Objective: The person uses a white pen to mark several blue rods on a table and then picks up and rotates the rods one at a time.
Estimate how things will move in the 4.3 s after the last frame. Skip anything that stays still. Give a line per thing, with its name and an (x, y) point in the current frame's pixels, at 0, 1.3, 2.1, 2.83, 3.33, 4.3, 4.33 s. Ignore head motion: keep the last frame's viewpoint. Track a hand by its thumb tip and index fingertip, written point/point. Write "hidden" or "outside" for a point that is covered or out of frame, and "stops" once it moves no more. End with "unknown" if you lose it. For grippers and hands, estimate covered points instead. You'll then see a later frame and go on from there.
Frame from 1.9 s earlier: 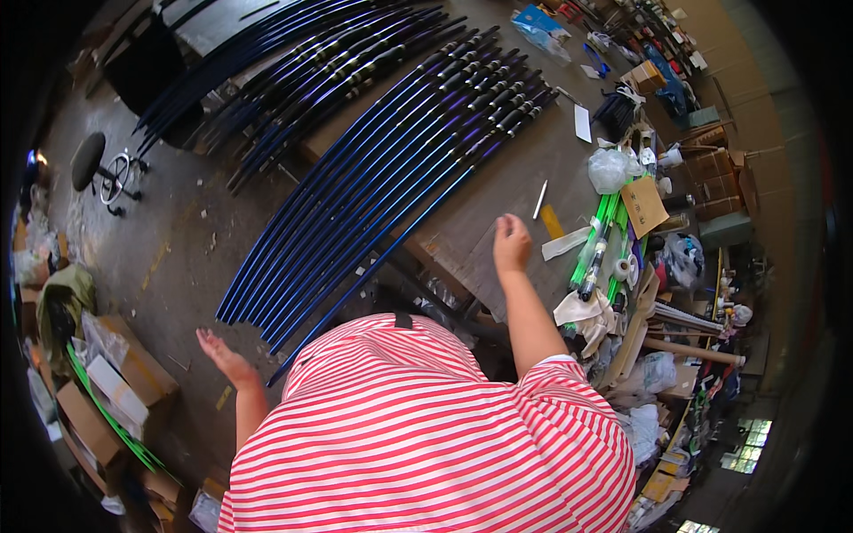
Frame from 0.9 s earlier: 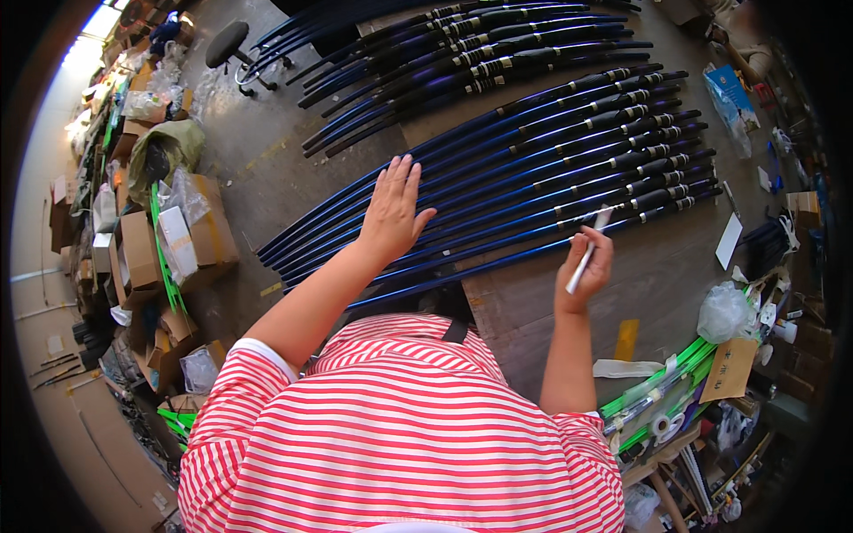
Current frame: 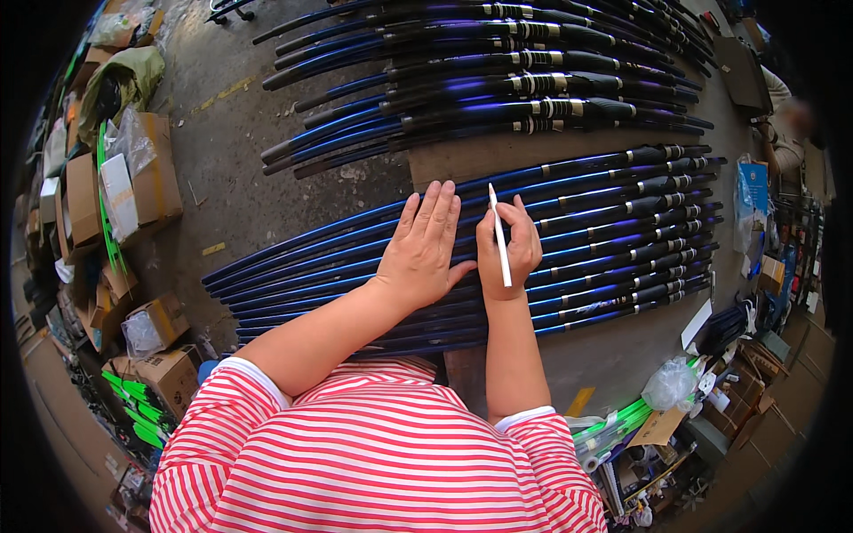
white marking pen: (500, 236) (511, 255) (519, 263) (513, 264) (534, 289) (543, 299) (542, 298)
right hand: (493, 211)/(500, 209) (501, 224)/(511, 226) (510, 231)/(518, 231) (505, 239)/(512, 234) (528, 259)/(535, 258) (537, 269)/(545, 269) (536, 268)/(544, 268)

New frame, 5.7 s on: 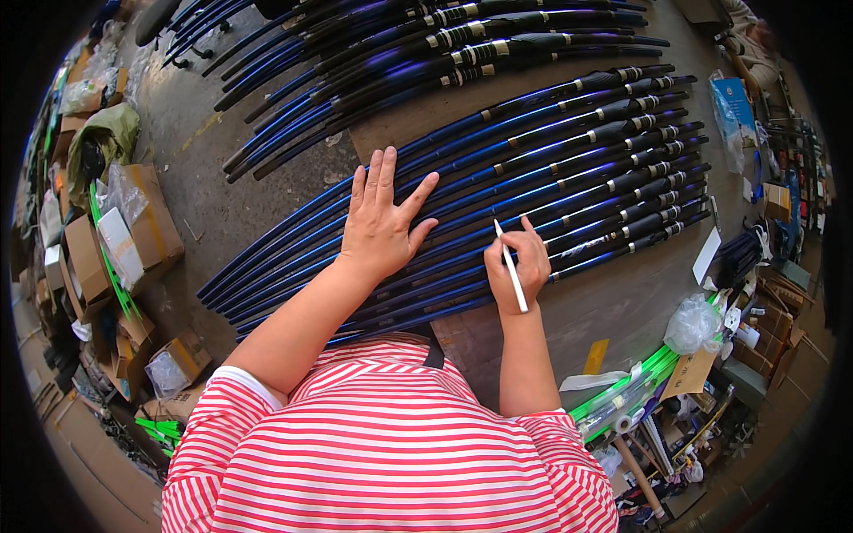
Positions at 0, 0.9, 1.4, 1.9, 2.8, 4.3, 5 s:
white marking pen: (510, 266) (530, 297) (515, 289) (517, 309) (507, 327) (530, 354) (599, 376)
blue telescopic fishing rod: (554, 276) (554, 276) (554, 276) (554, 276) (554, 276) (554, 276) (523, 306)
right hand: (504, 237)/(510, 238) (520, 266)/(527, 267) (504, 260)/(513, 261) (506, 278)/(513, 282) (497, 295)/(504, 300) (523, 329)/(528, 331) (560, 267)/(556, 262)

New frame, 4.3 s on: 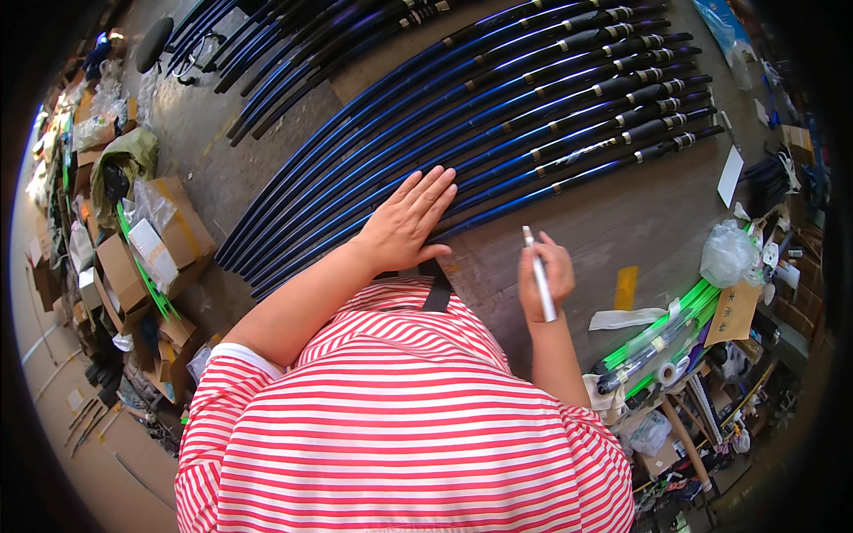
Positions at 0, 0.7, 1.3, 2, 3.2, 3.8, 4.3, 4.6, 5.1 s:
white marking pen: (540, 274) (629, 295) stops
blue telescopic fishing rod: (526, 200) (521, 213) (493, 277) (421, 278) (345, 205) (278, 267) (232, 295) (180, 328) (114, 205)
left hand: (447, 250)/(452, 190) (291, 331)/(283, 326) (249, 375)/(241, 369) (223, 370)/(214, 364) (233, 317)/(236, 322) (178, 317)/(170, 310) (149, 307)/(142, 299) (84, 302)/(75, 293) (201, 318)/(221, 320)
right hand: (531, 250)/(537, 252) (561, 181)/(560, 181) (658, 194)/(630, 190) (710, 166)/(673, 162) (269, 299)/(262, 275) (482, 212)/(527, 152) (438, 267)/(442, 228) (374, 326)/(358, 299) (219, 413)/(204, 378)

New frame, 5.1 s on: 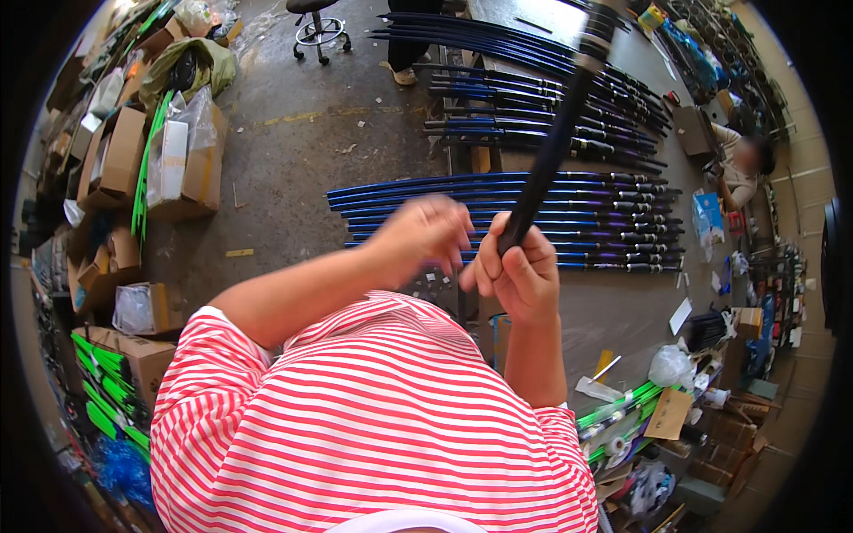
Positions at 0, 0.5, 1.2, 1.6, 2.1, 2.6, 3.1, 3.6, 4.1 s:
blue telescopic fishing rod: (566, 120) (617, 198) (652, 257) (627, 275) (619, 272) (610, 278) (577, 304) (595, 318) (595, 318)
blue telescopic fishing rod: (566, 265) (566, 265) (566, 265) (566, 265) (566, 265) (566, 265) (566, 265) (570, 268) (613, 281)
left hand: (462, 201)/(468, 216) (471, 211)/(503, 259) (478, 282)/(478, 283) (438, 277)/(435, 266) (453, 266)/(468, 263) (491, 244)/(485, 281) (529, 297)/(500, 307) (377, 273)/(378, 266) (349, 301)/(343, 287)
right hand: (520, 252)/(494, 229) (520, 241)/(515, 218) (535, 279)/(534, 245) (568, 278)/(568, 252) (547, 271)/(551, 254) (527, 280)/(531, 268) (567, 300)/(559, 300) (587, 296)/(578, 312) (619, 279)/(614, 270)

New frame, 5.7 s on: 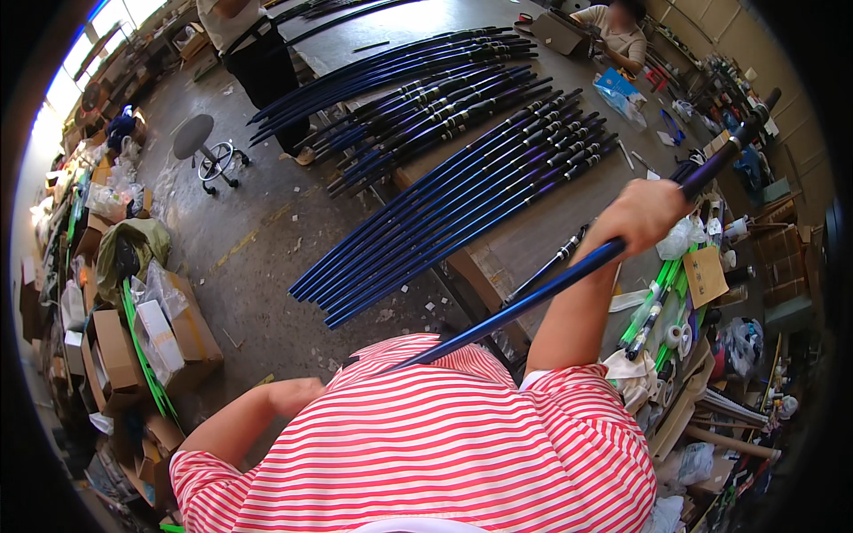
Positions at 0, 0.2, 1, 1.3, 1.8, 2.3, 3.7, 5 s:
blue telescopic fishing rod: (573, 273) (536, 164) (416, 231) (393, 241) (314, 244) (284, 282) (274, 315) (613, 224)
left hand: (338, 392)/(343, 411) (366, 299)/(381, 340) (269, 337)/(273, 369) (242, 342)/(242, 373) (138, 322)/(163, 288) (374, 243)/(381, 232) (296, 304)/(303, 289) (451, 306)/(454, 300)
right hand: (688, 206)/(657, 226) (503, 244)/(452, 274) (502, 171)/(490, 158) (512, 167)/(493, 157) (469, 199)/(457, 205) (414, 233)/(405, 232) (448, 265)/(436, 225) (591, 326)/(600, 320)

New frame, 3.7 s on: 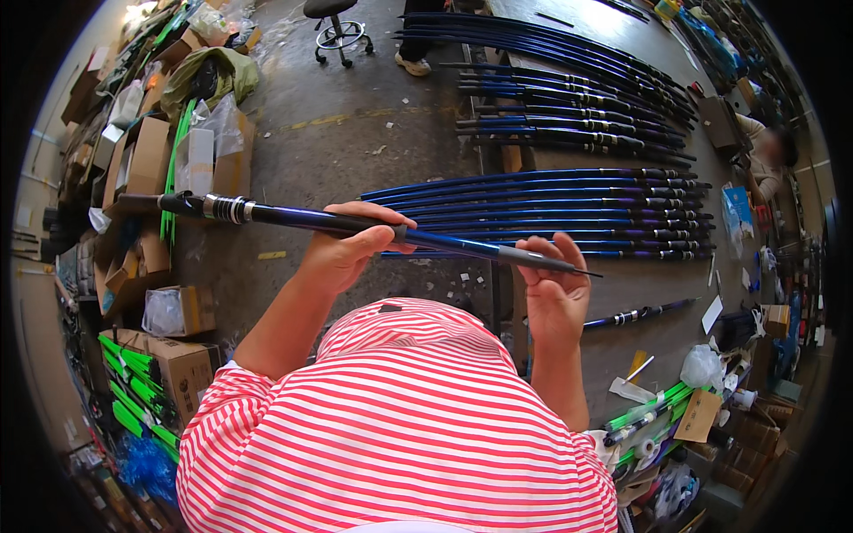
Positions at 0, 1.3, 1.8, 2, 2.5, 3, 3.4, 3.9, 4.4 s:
blue telescopic fishing rod: (626, 317) (626, 317) (626, 317) (626, 317) (641, 337) (669, 294) (545, 236) (505, 283) (546, 330)
blue telescopic fishing rod: (346, 224) (672, 321) (664, 369) stops
left hand: (382, 228)/(397, 217) (511, 308)/(514, 302) (488, 281)/(485, 283) (492, 281)/(489, 282) (481, 282)/(480, 282) (506, 263)/(505, 264) (416, 56)/(427, 51) (389, 151)/(381, 173) (434, 289)/(427, 309)
right hand: (557, 284)/(565, 237) (601, 396)/(610, 395) (602, 405)/(610, 407) (607, 376)/(618, 382) (584, 358)/(580, 351) (600, 387)/(579, 374) (586, 381)/(568, 393) (628, 379)/(620, 388) (704, 357)/(694, 340)

